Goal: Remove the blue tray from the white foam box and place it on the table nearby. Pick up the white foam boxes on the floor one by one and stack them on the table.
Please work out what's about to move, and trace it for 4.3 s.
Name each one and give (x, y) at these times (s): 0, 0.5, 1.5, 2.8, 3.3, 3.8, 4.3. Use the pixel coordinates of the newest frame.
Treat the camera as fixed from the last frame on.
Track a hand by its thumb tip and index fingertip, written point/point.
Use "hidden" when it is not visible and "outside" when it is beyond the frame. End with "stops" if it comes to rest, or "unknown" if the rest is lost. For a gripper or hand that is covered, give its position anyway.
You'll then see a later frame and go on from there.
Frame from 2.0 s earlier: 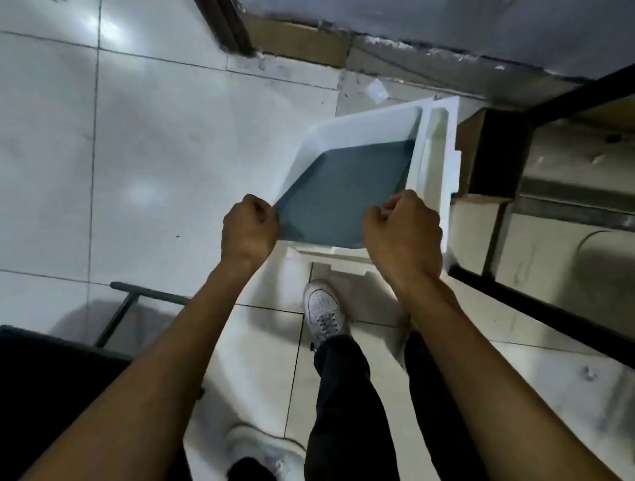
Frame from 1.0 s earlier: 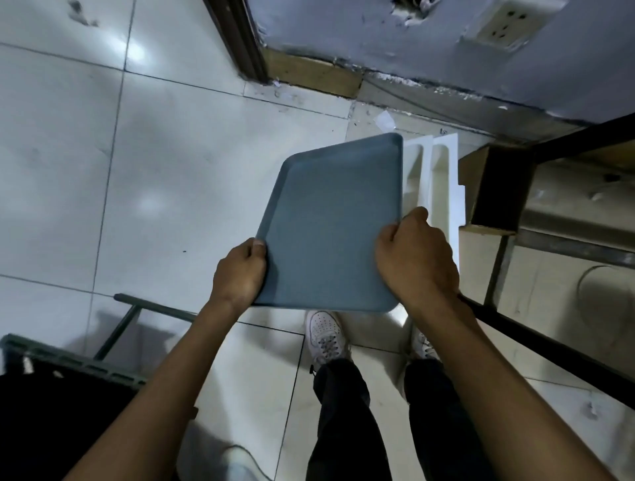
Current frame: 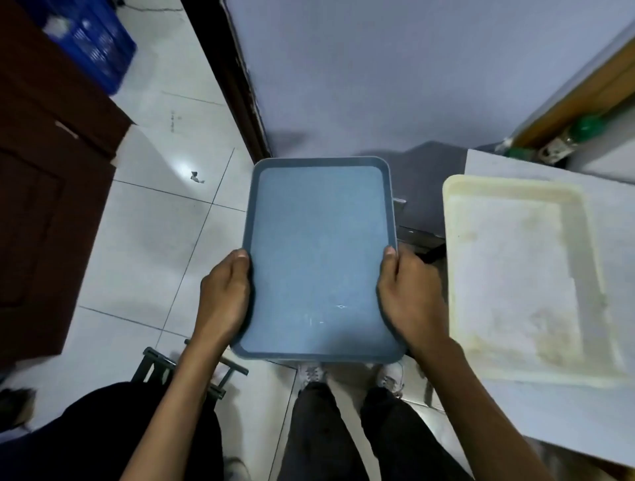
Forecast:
blue plastic tray: (319, 256) (467, 263) (507, 284) (514, 274) stops
left hand: (240, 249)/(249, 276) (410, 259)/(397, 276) (470, 275)/(455, 297) (413, 247)/(411, 275) (321, 267)/(328, 287) (280, 283)/(284, 293) (292, 284)/(293, 287)
right hand: (392, 245)/(389, 260) (589, 262)/(582, 259) (596, 290)/(602, 297) (579, 267)/(577, 285) (427, 240)/(428, 251) (361, 261)/(363, 266) (350, 279)/(354, 281)

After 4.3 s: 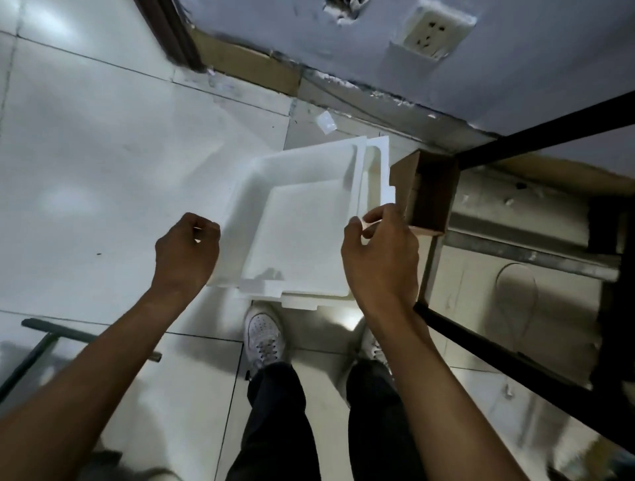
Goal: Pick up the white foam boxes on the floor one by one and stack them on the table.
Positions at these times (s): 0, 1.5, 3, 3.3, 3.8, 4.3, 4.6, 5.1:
white foam box: (293, 220) (267, 116) hidden hidden hidden hidden hidden hidden

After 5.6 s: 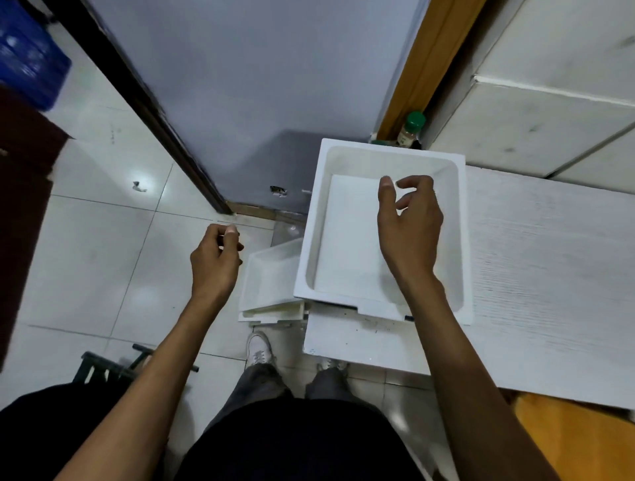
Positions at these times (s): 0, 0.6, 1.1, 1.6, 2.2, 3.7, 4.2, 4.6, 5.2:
white foam box: (275, 276) (275, 276) (275, 276) (275, 276) (277, 274) (165, 223) (190, 195) (299, 189) (404, 222)
left hand: (229, 226)/(236, 234) (180, 243)/(192, 254) (196, 262)/(203, 269) (230, 279)/(235, 285) (245, 290)/(246, 294) (90, 233)/(100, 232) (52, 147)/(93, 177) (181, 132)/(205, 156) (333, 156)/(347, 176)
right hand: (389, 177)/(399, 182) (241, 185)/(247, 193) (262, 232)/(264, 237) (290, 265)/(291, 270) (301, 275)/(306, 275) (237, 192)/(265, 184) (261, 137)/(274, 174) (408, 138)/(409, 184) (521, 198)/(542, 232)

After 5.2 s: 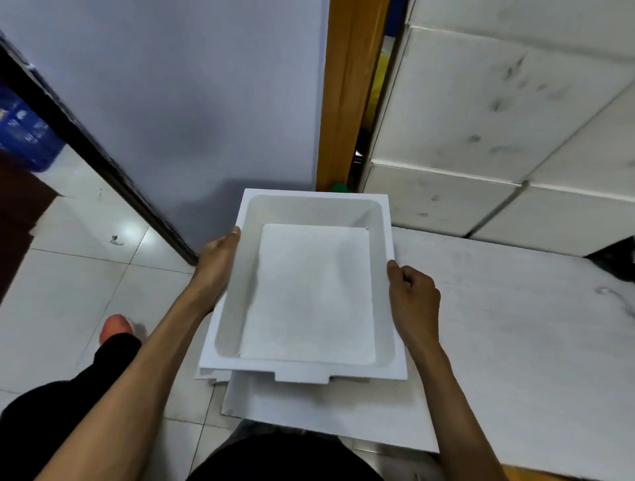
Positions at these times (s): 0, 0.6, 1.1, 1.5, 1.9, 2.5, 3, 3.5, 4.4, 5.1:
white foam box: (311, 283) (306, 278) (299, 288) (300, 292) (301, 291) (313, 288) stops
white foam box: (214, 340) (214, 340) (214, 340) (214, 340) (214, 340) (214, 340) (214, 340) (214, 340) (234, 340) (215, 334)
left hand: (237, 227)/(251, 244) (235, 226)/(241, 246) (234, 238)/(230, 260) (234, 245)/(236, 238) (237, 244)/(235, 232) (180, 260)/(192, 260) (116, 289)/(131, 293) (148, 316)/(155, 316) (208, 337)/(206, 336) (184, 324)/(184, 343)
right hand: (393, 263)/(407, 293) (383, 256)/(389, 285) (372, 277)/(370, 291) (367, 282)/(375, 264) (366, 281)/(374, 264) (309, 270)/(315, 257) (183, 267)/(178, 259) (209, 306)/(209, 301) (260, 333)/(268, 328) (250, 322)/(247, 336)

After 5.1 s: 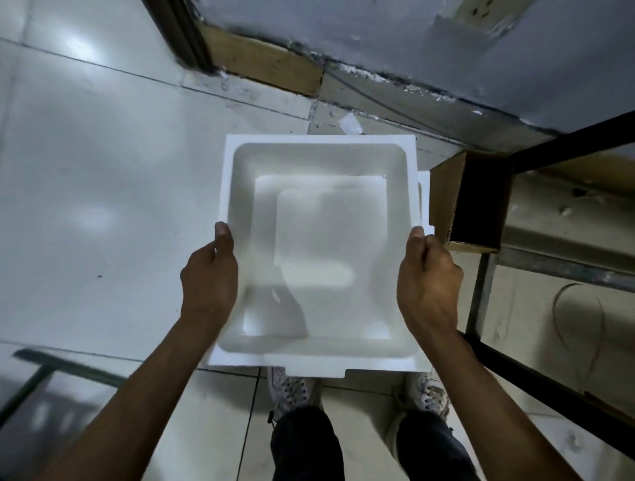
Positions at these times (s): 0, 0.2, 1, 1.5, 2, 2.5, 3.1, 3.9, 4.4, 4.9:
white foam box: (317, 252) (301, 233) hidden hidden hidden hidden hidden hidden hidden hidden
left hand: (216, 218)/(225, 271) (147, 188)/(180, 256) unknown
right hand: (422, 227)/(411, 264) (450, 199)/(429, 250) unknown

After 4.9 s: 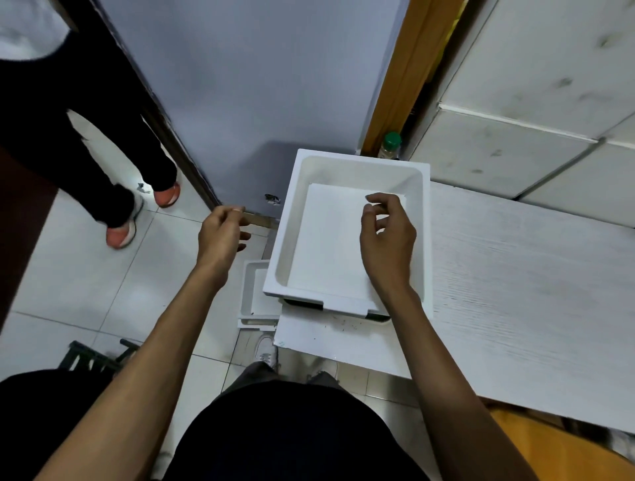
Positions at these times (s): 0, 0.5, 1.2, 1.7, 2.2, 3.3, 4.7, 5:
white foam box: (258, 292) (258, 292) (258, 292) (266, 283) (269, 285) (192, 243) (396, 196) (406, 204)
left hand: (236, 207)/(243, 208) (193, 234)/(203, 234) (217, 275)/(221, 273) (242, 295)/(238, 294) (242, 295)/(237, 295) (155, 258)/(170, 267) (283, 135)/(285, 170) (308, 143)/(308, 158)
right hand: (372, 208)/(368, 201) (253, 220)/(250, 215) (263, 277)/(262, 273) (298, 297)/(307, 293) (303, 293)/(310, 293) (252, 263)/(263, 266) (460, 184)/(474, 217) (471, 196)/(469, 227)

